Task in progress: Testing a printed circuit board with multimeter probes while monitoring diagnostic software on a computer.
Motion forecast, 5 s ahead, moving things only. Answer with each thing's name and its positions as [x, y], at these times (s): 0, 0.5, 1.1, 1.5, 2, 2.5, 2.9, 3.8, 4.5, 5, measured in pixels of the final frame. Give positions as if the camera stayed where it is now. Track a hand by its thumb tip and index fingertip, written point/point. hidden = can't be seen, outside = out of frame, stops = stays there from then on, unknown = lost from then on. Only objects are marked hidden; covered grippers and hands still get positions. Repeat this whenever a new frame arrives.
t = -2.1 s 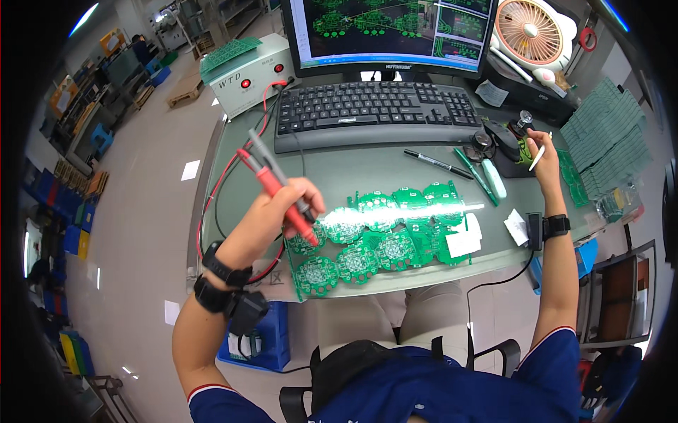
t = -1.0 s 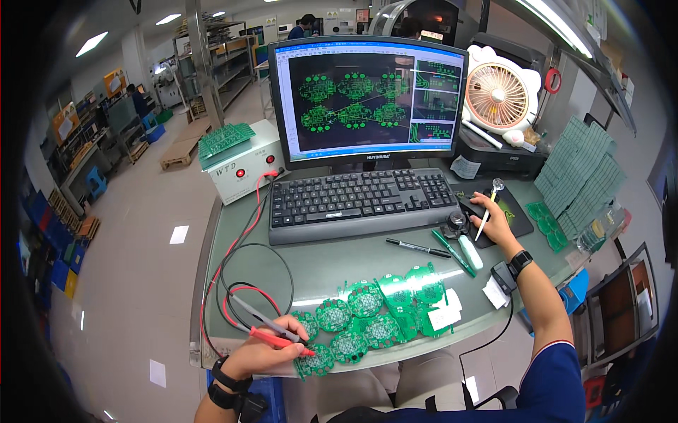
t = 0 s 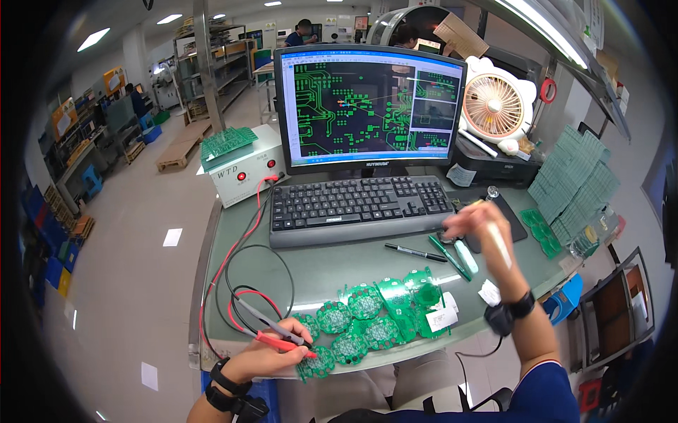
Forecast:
gray multimeter probe: [274, 326] [277, 308] [381, 332] [381, 338] [381, 339] [382, 340] [381, 340] stops
white and yellow craft knife: [499, 243] [323, 323] [391, 339] [389, 346] [387, 346] [387, 346] [387, 346] [380, 348] stops
left hand: [306, 351]/[307, 342] [307, 349]/[308, 339] [307, 349]/[304, 336] [305, 343]/[297, 329] [307, 346]/[299, 331] stops
right hand: [477, 212]/[461, 216] [294, 328]/[293, 314] [358, 341]/[366, 335] [353, 348]/[364, 340] [351, 350]/[363, 341] [351, 351]/[362, 341] [350, 351]/[362, 341] [344, 350]/[361, 341] stops

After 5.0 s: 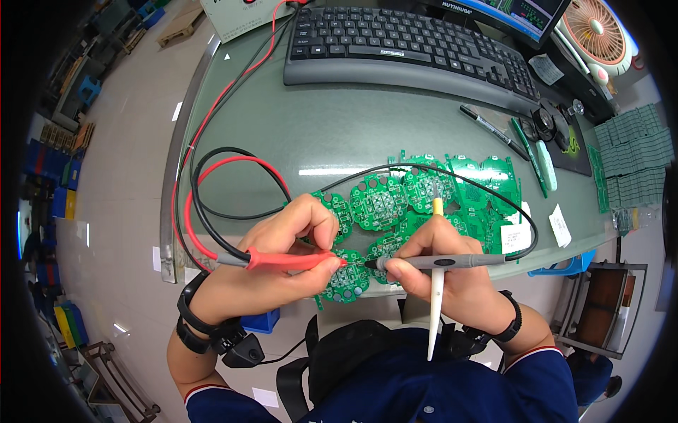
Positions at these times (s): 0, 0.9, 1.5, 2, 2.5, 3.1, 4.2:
red multimeter probe: [295, 260] [184, 139] [174, 147] [426, 146] [454, 201] [427, 217] [446, 237]
gray multimeter probe: [438, 261] [156, 118] [184, 122] [433, 113] [438, 192] [423, 202] [465, 214]
green circuit board panel: [379, 231] [368, 233] [468, 115] [433, 212] [461, 211] [445, 215] [432, 209]
white and yellow craft knife: [438, 277] [408, 277] [546, 245] [587, 238] [566, 253] [567, 187] [513, 257]
mint green eraser: [546, 165] [546, 165] [546, 165] [546, 165] [546, 165] [546, 163] [482, 248]
left hand: [336, 263]/[317, 242] [176, 95]/[191, 120] [162, 104]/[222, 108] [463, 151]/[446, 186] [487, 225]/[470, 263] [460, 239]/[450, 273] [464, 256]/[449, 276]
right hand: [386, 269]/[412, 260] [397, 286]/[386, 272] [522, 182]/[524, 143] [592, 196]/[570, 171] [549, 247]/[536, 230] [554, 171]/[558, 159] [509, 259]/[501, 238]

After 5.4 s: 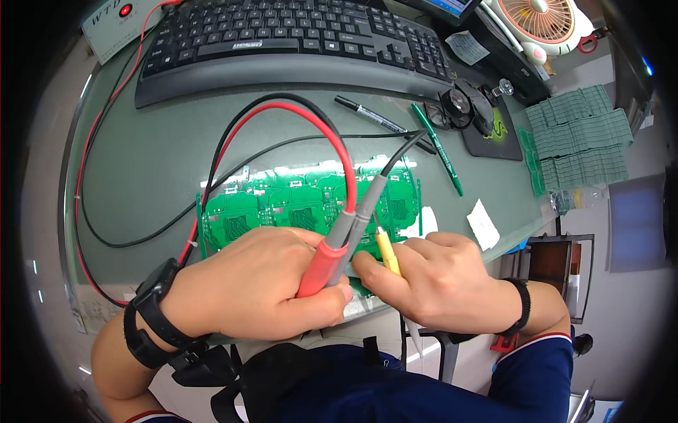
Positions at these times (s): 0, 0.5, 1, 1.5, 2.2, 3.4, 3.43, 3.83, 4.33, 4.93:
red multimeter probe: [320, 271] [312, 265] [261, 202] [273, 196] stops
gray multimeter probe: [357, 227] [346, 226] [298, 154] [327, 207] stops
white and yellow craft knife: [398, 283] [406, 282] [471, 273] [470, 278] [474, 276] [439, 312] [438, 312] [422, 321] [523, 225] [474, 97]
mint green eraser: [354, 269] [361, 270] [430, 256] [431, 259] [438, 257] [405, 274] [405, 275] [392, 284] [503, 186] [485, 168]
left hand: [333, 293]/[317, 314] [337, 296]/[326, 316] [308, 212]/[276, 248] [336, 308]/[363, 257] [333, 294]/[353, 269] [353, 276]/[371, 279] [353, 277]/[372, 277] [351, 282]/[361, 282] [177, 348]/[173, 352] [186, 328]/[183, 323]
right hand: [392, 275]/[377, 259] [398, 276]/[388, 262] [431, 268]/[425, 245] [431, 270]/[423, 248] [441, 268]/[430, 249] [396, 296]/[404, 259] [394, 295]/[406, 258] [374, 303]/[401, 272] [503, 192]/[493, 178] [462, 79]/[454, 73]

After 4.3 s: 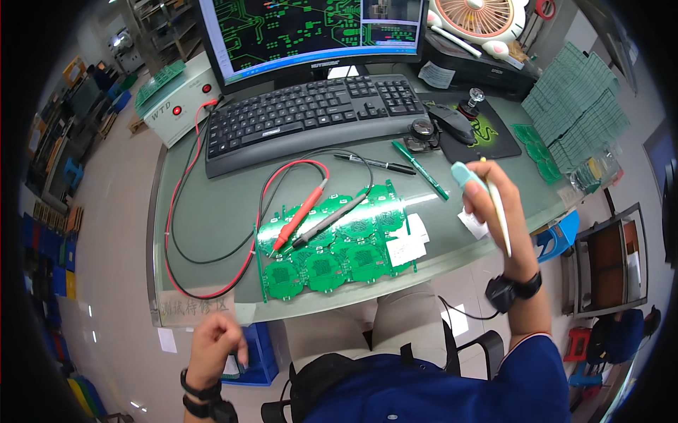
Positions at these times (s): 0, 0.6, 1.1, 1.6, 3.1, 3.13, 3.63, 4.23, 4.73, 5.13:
red multimeter probe: [300, 216] [300, 216] [300, 216] [300, 216] [172, 175] [178, 171] [186, 175] [198, 177] [199, 175] [200, 172]
gray multimeter probe: [329, 220] [329, 220] [329, 220] [329, 220] [170, 146] [174, 145] [179, 158] [187, 161] [185, 160] [183, 158]
green circuit board panel: [334, 242] [334, 242] [334, 242] [336, 243] [534, 144] stops
white and yellow craft knife: [497, 206] [439, 119] [408, 120] [408, 240] [539, 153] [536, 153] [483, 140] [440, 97] [401, 96] [411, 107]
left hand: [238, 330]/[234, 335] [251, 352]/[249, 348] [271, 344]/[267, 337] [274, 325]/[272, 329] [152, 162]/[162, 155] [159, 155]/[170, 149] [180, 167]/[183, 154] [194, 169]/[197, 158] [200, 167]/[202, 155] [198, 164]/[202, 152]
right hand: [464, 184]/[461, 177] [422, 110]/[418, 107] [393, 115]/[394, 113] [385, 251]/[381, 224] [523, 143]/[534, 135] [519, 142]/[529, 133] [450, 128]/[439, 116] [420, 79]/[418, 84] [391, 80]/[393, 81] [393, 93]/[395, 96]

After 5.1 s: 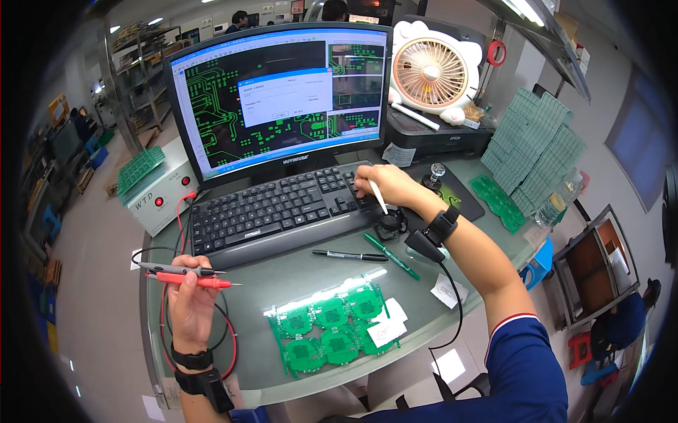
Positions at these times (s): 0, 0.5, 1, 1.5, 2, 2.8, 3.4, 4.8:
red multimeter probe: [194, 280] [198, 296] [233, 280] [248, 272] [271, 321] [291, 346] [284, 340] [269, 304]
gray multimeter probe: [178, 270] [180, 286] [215, 262] [231, 253] [267, 291] [297, 326] [290, 319] [258, 275]
green circuit board panel: [332, 327] [332, 327] [332, 327] [334, 326] [336, 325] [330, 332] [328, 328] [323, 311]
white and yellow craft knife: [377, 194] [390, 183] [401, 281] [405, 314] [425, 303] [432, 318] [431, 316] [466, 289]
left hand: [191, 272]/[193, 259] [208, 282]/[204, 273] [236, 255]/[259, 267] [246, 250]/[266, 255] [283, 298]/[315, 319] [315, 355]/[331, 366] [306, 348]/[324, 362] [281, 282]/[308, 300]
right hand: [359, 183]/[361, 184] [379, 175]/[383, 175] [377, 280]/[373, 271] [375, 315]/[371, 304] [395, 300]/[393, 291] [404, 315]/[397, 308] [402, 316]/[397, 308] [442, 243]/[428, 233]

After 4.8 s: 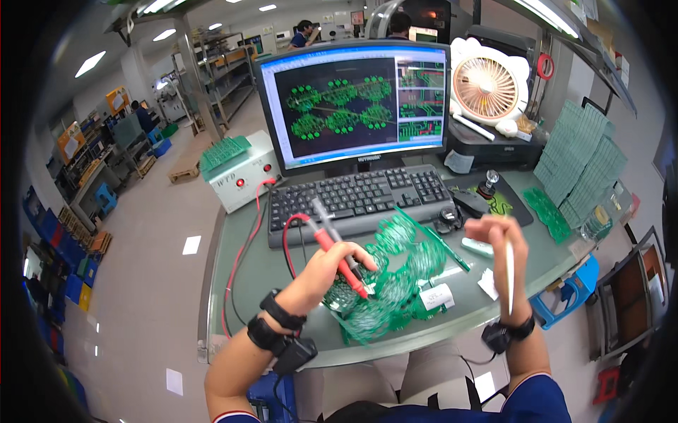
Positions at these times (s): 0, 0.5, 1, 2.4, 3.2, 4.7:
red multimeter probe: [340, 262] [339, 266] [302, 272] [315, 294] [319, 292] [306, 287]
gray multimeter probe: [335, 237] [336, 239] [292, 257] [303, 270] [306, 267] [310, 270]
green circuit board panel: [383, 279] [391, 309] stops
white and yellow craft knife: [510, 273] [503, 205] [495, 213] [493, 213] [436, 254] [405, 310]
black marker pen: [410, 239] [410, 239] [410, 239] [410, 239] [406, 237] [397, 288]
left hand: [353, 247]/[372, 268] [354, 254]/[364, 276] [321, 270]/[323, 267] [338, 297]/[335, 286] [340, 296]/[338, 284] [323, 276]/[334, 306]
right hand: [492, 228]/[481, 219] [491, 192]/[495, 183] [477, 204]/[479, 188] [476, 206]/[476, 189] [435, 246]/[426, 236] [373, 301]/[385, 297]

